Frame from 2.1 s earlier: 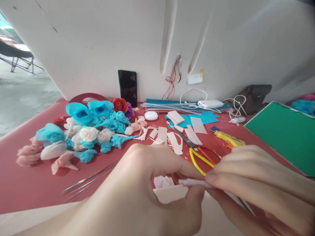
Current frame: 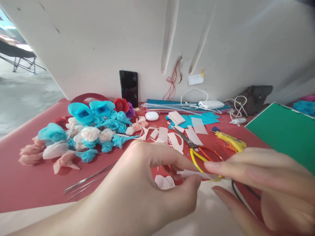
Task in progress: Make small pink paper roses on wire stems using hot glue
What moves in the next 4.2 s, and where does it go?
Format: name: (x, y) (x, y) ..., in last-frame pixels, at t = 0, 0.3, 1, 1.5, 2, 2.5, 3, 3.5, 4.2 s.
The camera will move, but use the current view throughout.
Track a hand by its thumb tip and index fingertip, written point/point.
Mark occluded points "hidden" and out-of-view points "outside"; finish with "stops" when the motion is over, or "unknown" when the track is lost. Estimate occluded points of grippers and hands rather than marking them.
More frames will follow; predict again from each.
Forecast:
pink paper bud on wire stem: (196, 174) (189, 175) (199, 179) (200, 177) (177, 148) (169, 139) (169, 139) (169, 141) (168, 138)
left hand: (186, 176)/(210, 188) (186, 176)/(210, 190) (189, 180)/(218, 186) (186, 176)/(210, 184) (167, 150)/(175, 154) (166, 141)/(169, 146) (166, 142)/(170, 145) (167, 143)/(172, 146) (165, 139)/(170, 143)
right hand: (216, 193)/(217, 170) (214, 197)/(228, 174) (218, 192)/(226, 165) (238, 180)/(231, 176) unknown

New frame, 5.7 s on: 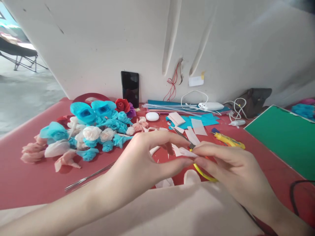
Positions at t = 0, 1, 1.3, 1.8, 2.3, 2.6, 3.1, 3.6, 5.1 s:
pink paper bud on wire stem: (187, 152) (201, 172) (200, 171) (189, 155) (186, 149) (183, 145) (153, 106) (152, 109) (168, 125)
left hand: (188, 160)/(194, 153) (195, 166)/(205, 167) (193, 164)/(206, 172) (190, 163)/(193, 164) (189, 159)/(188, 167) (186, 152)/(187, 161) unknown
right hand: (192, 157)/(188, 162) (194, 168)/(183, 166) (194, 169)/(185, 172) (187, 166)/(187, 174) (187, 164)/(187, 176) (187, 163)/(183, 174) (185, 159)/(181, 167) (186, 147)/(184, 146) (183, 156)/(179, 154)

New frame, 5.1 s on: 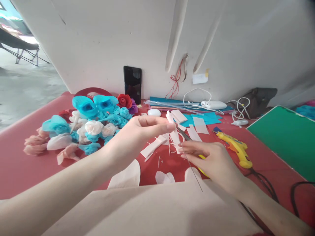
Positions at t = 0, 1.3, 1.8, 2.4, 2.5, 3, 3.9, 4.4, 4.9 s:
pink paper bud on wire stem: (171, 121) (188, 143) (177, 139) (171, 148) (168, 155) (176, 143) (183, 140) stops
small pink paper petal: (161, 178) (161, 178) (161, 178) (162, 176) (162, 176) (170, 158) (178, 141) stops
left hand: (177, 124)/(173, 137) (194, 158)/(198, 162) (191, 147)/(190, 160) (160, 176)/(165, 174) (159, 178)/(165, 175) (172, 154)/(172, 159) (180, 136)/(188, 137) (183, 145)/(193, 126) (184, 146)/(189, 141)
right hand: (185, 153)/(181, 152) (188, 157)/(194, 176) (186, 159)/(180, 163) (186, 169)/(184, 179) (186, 172)/(182, 181) (183, 157)/(183, 167) (191, 160)/(186, 169) (194, 158)/(188, 166) (195, 160)/(189, 166)

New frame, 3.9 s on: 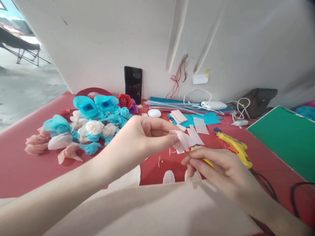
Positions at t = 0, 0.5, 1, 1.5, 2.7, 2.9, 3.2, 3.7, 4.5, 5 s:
pink paper bud on wire stem: (183, 140) (182, 140) (181, 142) (181, 146) (202, 143) (201, 144) (201, 153) (203, 153) (201, 151) (196, 145)
small pink paper petal: (178, 141) (177, 142) (177, 143) (178, 148) (197, 143) (197, 145) (198, 154) (199, 154) (197, 151) (196, 147)
left hand: (181, 136)/(189, 137) (183, 145)/(194, 126) (184, 146)/(189, 141) (182, 151)/(193, 151) (194, 151)/(225, 173) (204, 161)/(214, 176) (208, 167)/(208, 173) (211, 169)/(208, 180) (205, 166)/(206, 180) (200, 160)/(207, 183)
right hand: (191, 160)/(186, 169) (194, 158)/(188, 166) (195, 160)/(190, 166) (191, 162)/(185, 159) (202, 160)/(199, 168) (198, 161)/(196, 168) (196, 167)/(197, 179) (201, 170)/(197, 178) (198, 165)/(196, 182) (198, 162)/(201, 187)

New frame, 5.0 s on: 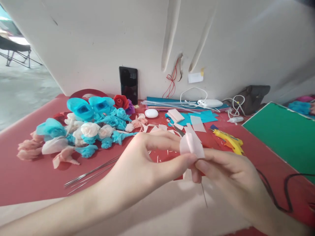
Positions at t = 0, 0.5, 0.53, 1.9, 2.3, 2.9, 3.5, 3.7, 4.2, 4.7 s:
pink paper bud on wire stem: (191, 144) (190, 147) (190, 148) (201, 164) (198, 156) (198, 170) (195, 179) (195, 176) (193, 171) (192, 172)
small pink paper petal: (190, 146) (189, 148) (189, 149) (205, 165) (201, 158) (199, 170) (190, 178) (188, 175) (188, 170) (187, 170)
left hand: (195, 157)/(202, 180) (193, 157)/(198, 176) (192, 157)/(197, 175) (205, 180)/(217, 189) (199, 172)/(207, 175) (205, 185)/(211, 193) (192, 180)/(211, 185) (191, 178)/(210, 176) (193, 176)/(209, 165) (189, 180)/(209, 176)
right hand: (193, 160)/(197, 184) (189, 162)/(186, 175) (189, 161)/(188, 176) (199, 182)/(207, 219) (196, 178)/(193, 195) (207, 184)/(213, 201) (215, 181)/(224, 203) (213, 181)/(217, 198) (210, 182)/(210, 188) (209, 175)/(208, 182)

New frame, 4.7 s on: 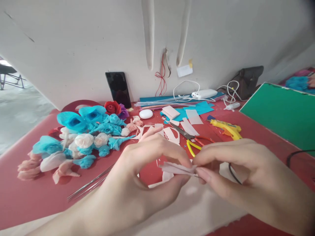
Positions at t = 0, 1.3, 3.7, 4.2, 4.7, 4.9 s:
pink paper bud on wire stem: (181, 169) (193, 174) (197, 188) (197, 190) (195, 187) (194, 186)
small pink paper petal: (176, 168) (191, 173) (193, 189) (194, 191) (192, 187) (191, 187)
left hand: (179, 178)/(193, 173) (179, 185)/(200, 191) unknown
right hand: (200, 170)/(198, 177) (196, 175)/(197, 181) (198, 188)/(195, 197) (198, 193)/(195, 196) (192, 183)/(197, 198) (189, 182)/(195, 194)

